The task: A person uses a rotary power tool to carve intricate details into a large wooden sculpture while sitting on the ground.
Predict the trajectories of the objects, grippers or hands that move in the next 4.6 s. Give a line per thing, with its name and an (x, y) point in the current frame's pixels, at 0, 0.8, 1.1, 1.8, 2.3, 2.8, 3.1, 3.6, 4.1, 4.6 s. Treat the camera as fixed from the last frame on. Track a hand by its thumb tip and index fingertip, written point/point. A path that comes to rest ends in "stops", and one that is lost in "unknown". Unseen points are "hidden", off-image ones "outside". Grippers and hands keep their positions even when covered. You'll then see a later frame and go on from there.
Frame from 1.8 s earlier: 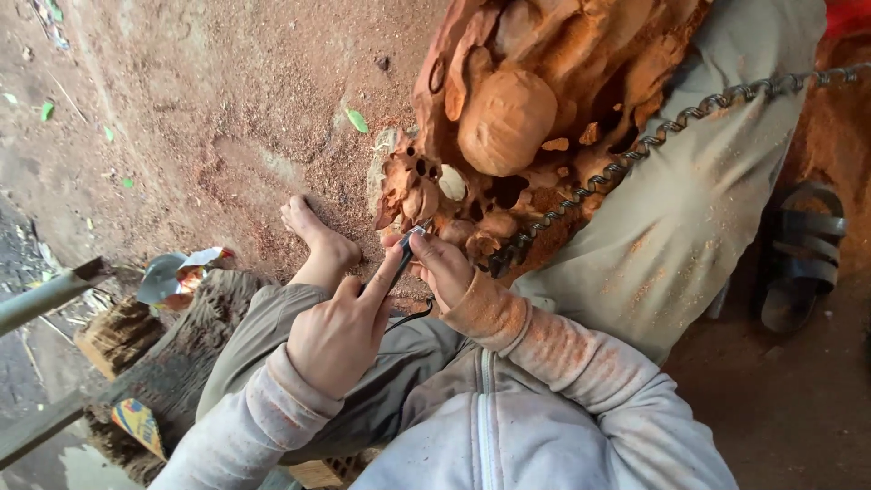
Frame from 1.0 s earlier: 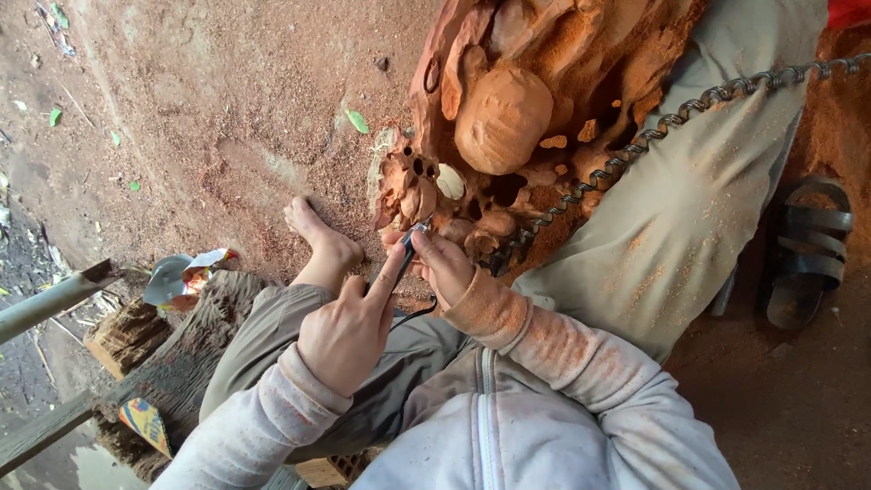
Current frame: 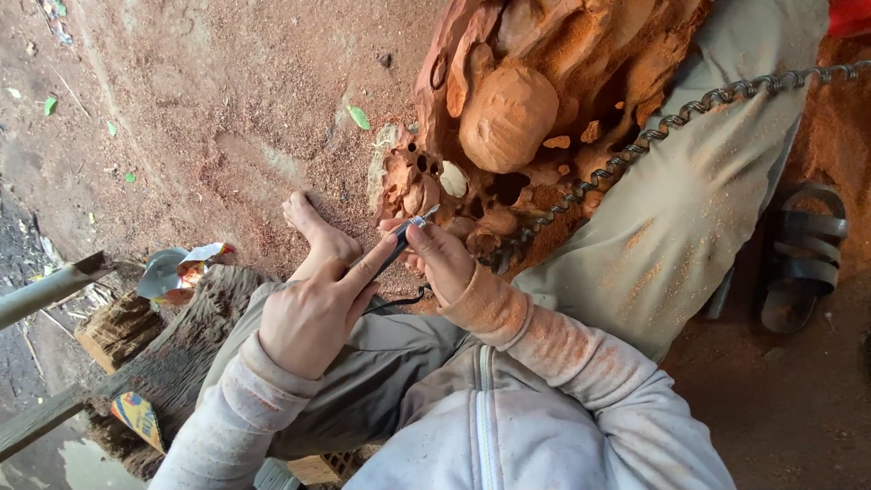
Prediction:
black rotary carving tool: (381, 261) (395, 263) (401, 277) (420, 304) (415, 309) (430, 299) (429, 300) (424, 304) stops
left hand: (376, 286)/(394, 235) (386, 276)/(404, 224) (399, 308)/(406, 248) (420, 337)/(408, 270) (428, 309)/(421, 301) (423, 296)/(429, 297) (428, 304)/(436, 293) (422, 301)/(432, 292) stops
right hand: (411, 226)/(391, 228) (422, 229)/(399, 237) (416, 231)/(403, 246) (433, 252)/(430, 266) (440, 249)/(430, 263) (452, 236)/(439, 256) (444, 236)/(433, 258) (437, 238)/(428, 260) stops

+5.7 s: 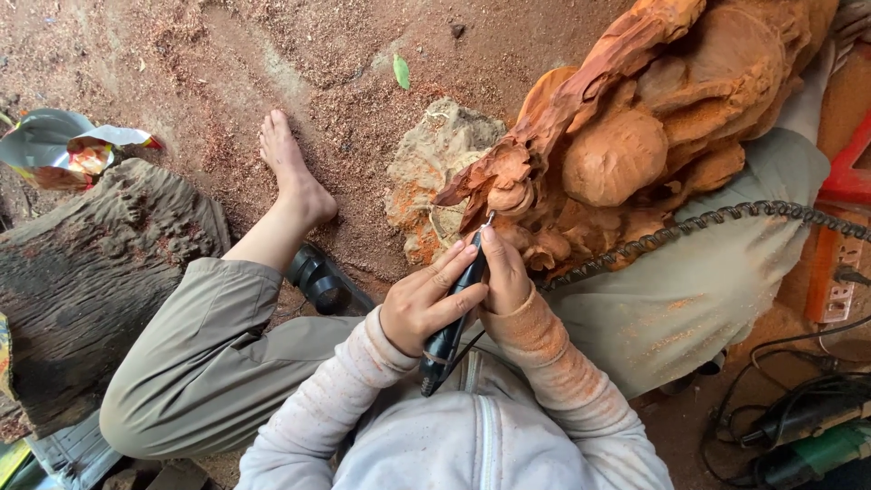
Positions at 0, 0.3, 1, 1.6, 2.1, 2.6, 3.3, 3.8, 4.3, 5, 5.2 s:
black rotary carving tool: (455, 308) (455, 309) (453, 305) (449, 303) (557, 320) (580, 306) (603, 293) (580, 297) (590, 305) (473, 302) (475, 299)
left hand: (480, 307)/(484, 289) (480, 311)/(486, 293) (478, 302)/(484, 290) (472, 316)/(480, 305) (582, 340)/(593, 342) (594, 330)/(619, 315) (599, 321)/(616, 306) (586, 318)/(609, 308) (582, 355)/(589, 351) (453, 316)/(461, 320) (457, 310)/(460, 317)
right hand: (489, 233)/(462, 254) (488, 237)/(463, 258) (485, 234)/(459, 254) (479, 248)/(459, 266) (529, 255)/(544, 283) (507, 265)/(523, 280) (612, 251)/(625, 259) (599, 228)/(599, 238) (621, 243)/(670, 238) (511, 244)/(521, 278) (514, 236)/(519, 269)

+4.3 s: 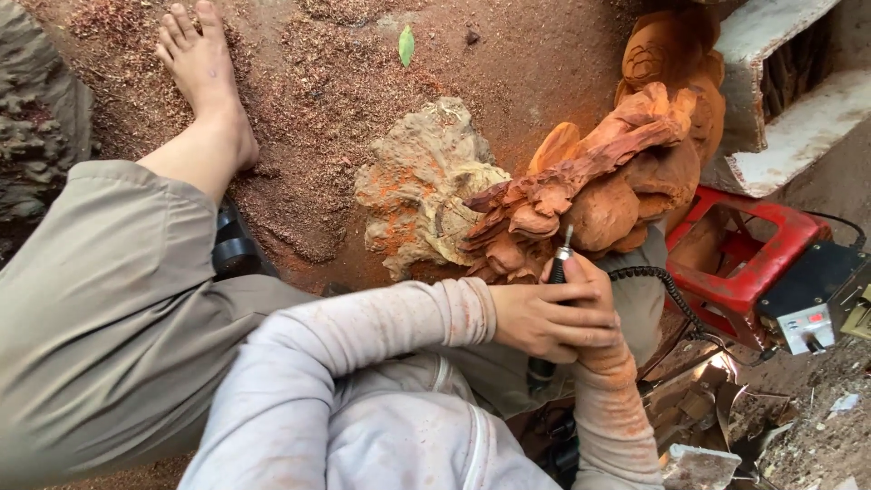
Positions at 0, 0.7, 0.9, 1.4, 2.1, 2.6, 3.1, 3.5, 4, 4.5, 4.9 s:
black rotary carving tool: (551, 313) (463, 291) (462, 289) (461, 286) (464, 289) (470, 292) (467, 289) (465, 290) (458, 280) (430, 252) (427, 238)
left hand: (566, 352)/(573, 349) (480, 301)/(472, 307) (478, 297)/(468, 303) (476, 290)/(466, 299) (480, 291)/(470, 297) (486, 292)/(475, 298) (483, 286)/(469, 294) (479, 291)/(467, 295) (475, 281)/(463, 285) (454, 248)/(469, 238) (444, 241)/(467, 230)
right hand: (568, 270)/(603, 275) (498, 247)/(493, 279) (500, 240)/(492, 270) (508, 242)/(497, 269) (508, 241)/(496, 271) (510, 241)/(498, 268) (520, 246)/(505, 264) (522, 248)/(506, 265) (519, 238)/(500, 253) (510, 223)/(485, 230) (507, 216)/(480, 214)

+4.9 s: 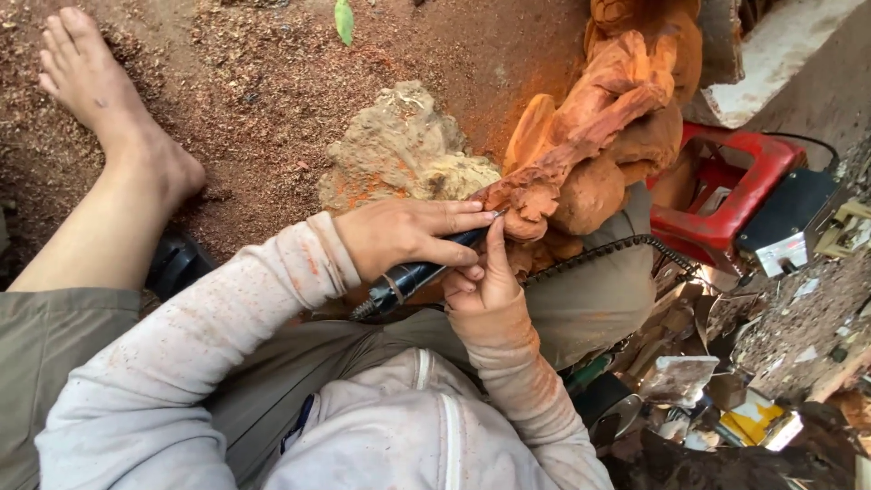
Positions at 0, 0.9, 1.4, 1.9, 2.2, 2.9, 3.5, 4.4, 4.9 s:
black rotary carving tool: (427, 265) (424, 275) (430, 293) (443, 295) (442, 294) (446, 295) (449, 310) (456, 298) (464, 299)
left hand: (452, 279)/(474, 257) (451, 283)/(471, 265) (464, 293)/(472, 284) (480, 292)/(482, 277) (476, 286)/(478, 275) (475, 286)/(478, 278) (479, 308)/(480, 289) (483, 294)/(488, 279) (493, 294)/(498, 280)
right hand: (511, 219)/(480, 220) (499, 225)/(470, 221) (495, 238)/(466, 234) (501, 232)/(482, 239) (502, 232)/(482, 236) (502, 236)/(482, 239) (500, 244)/(478, 255) (508, 234)/(492, 252) (522, 230)/(501, 246)

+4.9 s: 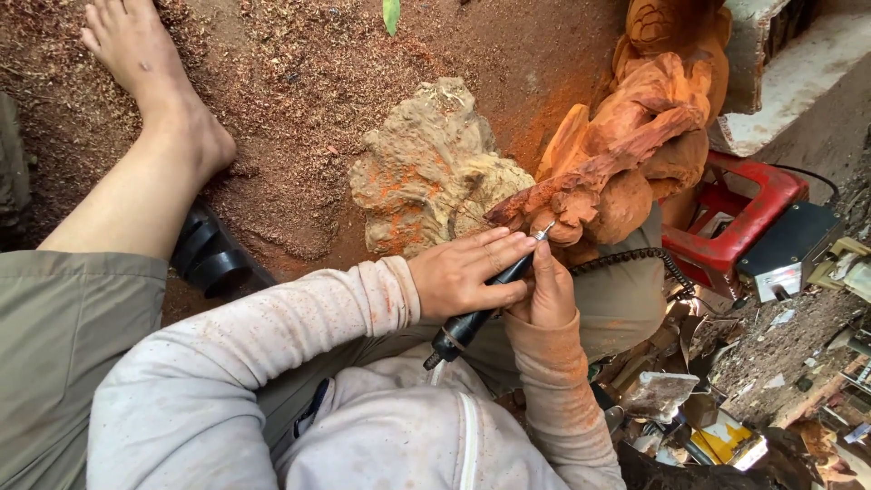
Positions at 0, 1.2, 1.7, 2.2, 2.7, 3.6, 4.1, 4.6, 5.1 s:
black rotary carving tool: (483, 299) (485, 299) (475, 303) (469, 337) (466, 313) (532, 329) (535, 336) (542, 350) (550, 359)
left hand: (519, 297)/(525, 284) (512, 292)/(520, 276) (506, 308)/(512, 280) (506, 349)/(515, 332) (464, 330)/(484, 279) (536, 347)/(553, 285) (537, 356)/(549, 287) (566, 370)/(567, 293) (582, 374)/(572, 297)
right hand: (545, 238)/(522, 252) (538, 234)/(512, 251) (521, 241)/(500, 258) (502, 267)/(483, 292) (502, 258)/(481, 275) (570, 282)/(539, 267) (571, 283)/(541, 275) (568, 278)/(536, 275) (571, 280)/(540, 281)

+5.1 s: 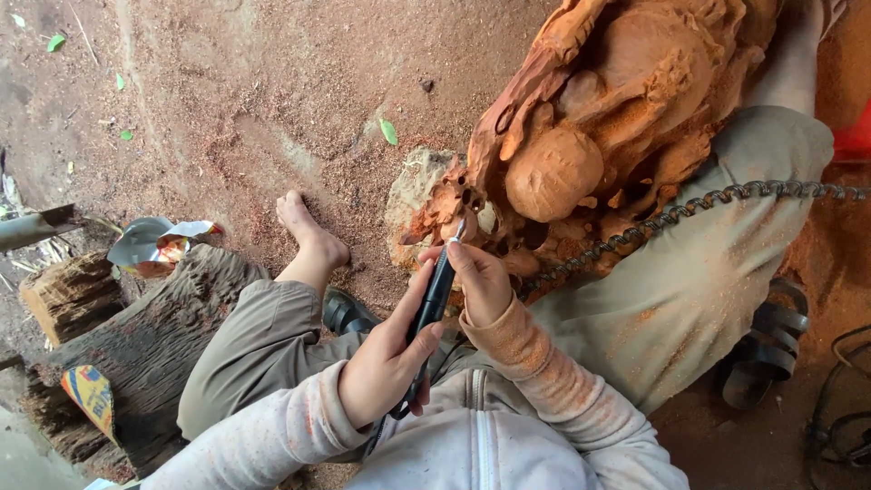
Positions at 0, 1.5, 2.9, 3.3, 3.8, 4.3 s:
black rotary carving tool: (423, 324) (428, 328) (444, 314) (443, 318) (455, 316) (448, 323)
left hand: (437, 331)/(431, 263) (438, 345)/(433, 270) (449, 329)/(440, 268) (449, 331)/(439, 275) (460, 328)/(448, 276) (452, 338)/(439, 285)
right hand: (455, 247)/(425, 259) (453, 262)/(430, 274) (457, 253)/(443, 267) (451, 263)/(448, 277) (459, 261)/(460, 275) (450, 269)/(454, 284)

